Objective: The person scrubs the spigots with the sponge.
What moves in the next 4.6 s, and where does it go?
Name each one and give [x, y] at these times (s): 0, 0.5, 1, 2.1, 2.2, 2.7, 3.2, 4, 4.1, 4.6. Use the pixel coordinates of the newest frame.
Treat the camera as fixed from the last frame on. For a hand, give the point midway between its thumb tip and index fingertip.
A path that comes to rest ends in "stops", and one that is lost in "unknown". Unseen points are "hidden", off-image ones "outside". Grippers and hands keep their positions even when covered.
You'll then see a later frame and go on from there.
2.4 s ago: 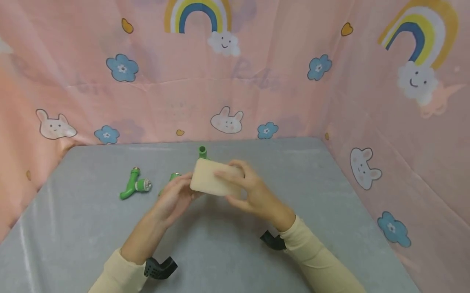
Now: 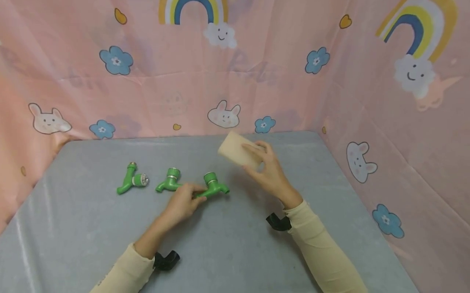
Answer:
beige sponge: [240, 151] [239, 151] [234, 155] [224, 166] [223, 167] [223, 166] [220, 165] [226, 156] [231, 153] [217, 163]
green spigot: [171, 182] [171, 182] [171, 182] [169, 183] [169, 183] [170, 181] [175, 175] [189, 170] stops
left hand: [214, 193] [214, 195] [198, 176] [178, 174] [177, 177] [177, 179] [182, 173] [199, 170] [199, 170] [203, 174]
right hand: [250, 156] [249, 156] [244, 158] [234, 168] [233, 169] [232, 168] [231, 167] [235, 163] [238, 160] [228, 170]

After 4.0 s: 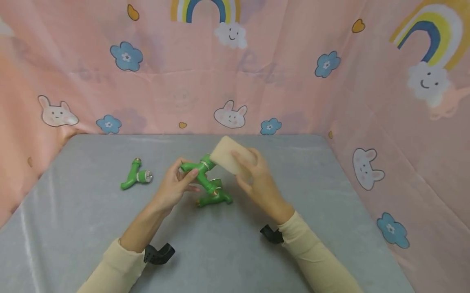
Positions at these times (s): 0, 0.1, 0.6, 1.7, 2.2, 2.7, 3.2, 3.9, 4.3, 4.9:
beige sponge: [232, 156] [238, 154] [224, 163] [234, 157] [236, 160] [229, 160] [226, 159] [227, 158] [228, 159] [228, 165]
green spigot: [201, 170] [201, 170] [201, 174] [203, 173] [206, 175] [203, 167] [201, 170] [196, 169] [197, 174] [206, 185]
left hand: [205, 169] [205, 169] [209, 174] [210, 176] [212, 178] [208, 168] [208, 167] [204, 166] [205, 167] [209, 180]
right hand: [241, 164] [245, 161] [234, 171] [241, 164] [243, 163] [239, 163] [240, 162] [239, 165] [238, 167] [238, 173]

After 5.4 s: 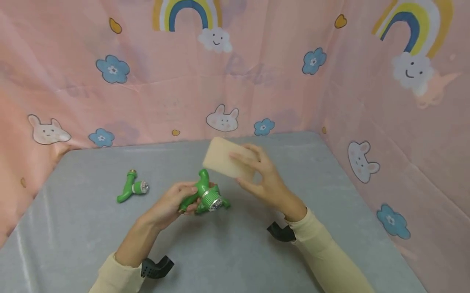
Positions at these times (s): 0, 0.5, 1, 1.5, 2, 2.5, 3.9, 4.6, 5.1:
beige sponge: [229, 160] [235, 159] [221, 170] [214, 173] [232, 161] [216, 173] [213, 174] [234, 166] [222, 174]
green spigot: [204, 191] [206, 189] [202, 186] [197, 189] [202, 183] [193, 174] [188, 169] [189, 168] [194, 170]
left hand: [213, 189] [213, 190] [211, 184] [207, 187] [209, 184] [202, 176] [196, 169] [195, 169] [199, 170]
right hand: [238, 169] [241, 166] [231, 176] [225, 178] [239, 167] [226, 177] [224, 179] [243, 171] [232, 175]

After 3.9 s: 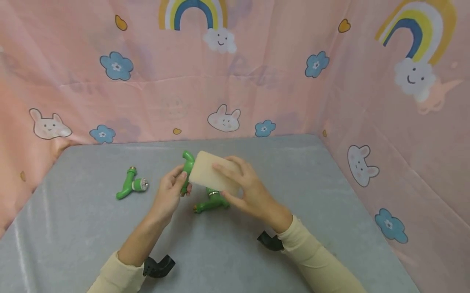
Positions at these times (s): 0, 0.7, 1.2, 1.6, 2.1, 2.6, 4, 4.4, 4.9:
beige sponge: [214, 173] [235, 165] [223, 173] [232, 165] [216, 171] [230, 157] [216, 170] [232, 167] [218, 169]
green spigot: [189, 168] [190, 167] [195, 169] [194, 167] [194, 190] [197, 173] [201, 184] [201, 173] [202, 182]
left hand: [197, 168] [196, 167] [200, 169] [200, 167] [208, 175] [206, 177] [216, 184] [211, 182] [215, 184]
right hand: [225, 179] [244, 170] [234, 175] [240, 171] [227, 178] [240, 164] [226, 176] [240, 171] [229, 175]

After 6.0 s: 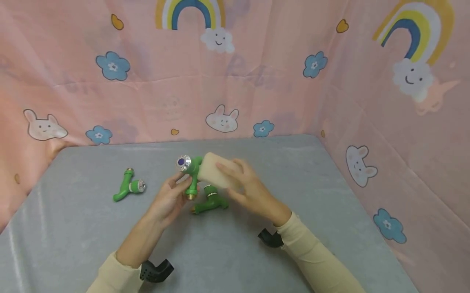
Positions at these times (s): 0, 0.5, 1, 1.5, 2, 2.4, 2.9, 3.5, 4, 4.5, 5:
beige sponge: [220, 172] [218, 168] [209, 180] [217, 166] [215, 170] [214, 175] [217, 183] [215, 180] [218, 175] [224, 181] [215, 168]
green spigot: [194, 171] [191, 174] [184, 175] [180, 168] [188, 174] [188, 174] [187, 174] [186, 172] [188, 172] [187, 173] [189, 177]
left hand: [202, 172] [198, 169] [193, 165] [182, 161] [198, 171] stops
right hand: [230, 176] [230, 170] [218, 182] [229, 168] [225, 171] [223, 176] [226, 182] [224, 181] [230, 176] [232, 181] [225, 176]

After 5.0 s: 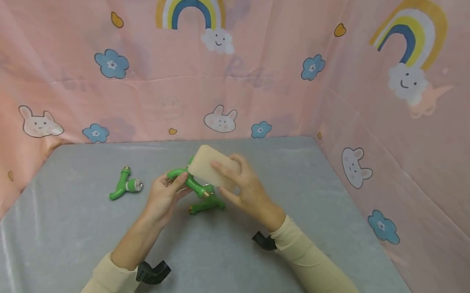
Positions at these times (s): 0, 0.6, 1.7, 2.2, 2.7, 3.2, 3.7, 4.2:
beige sponge: [214, 168] [215, 167] [202, 182] [219, 168] [202, 181] [211, 175] [212, 176] [203, 180]
green spigot: [187, 177] [183, 170] [172, 165] [156, 161] [165, 162] [171, 166] stops
left hand: [196, 172] [190, 168] [177, 164] [163, 157] [170, 160] [175, 164] [171, 163] [171, 158]
right hand: [223, 176] [226, 170] [215, 188] [228, 174] [214, 185] [225, 168] [220, 173] [214, 183]

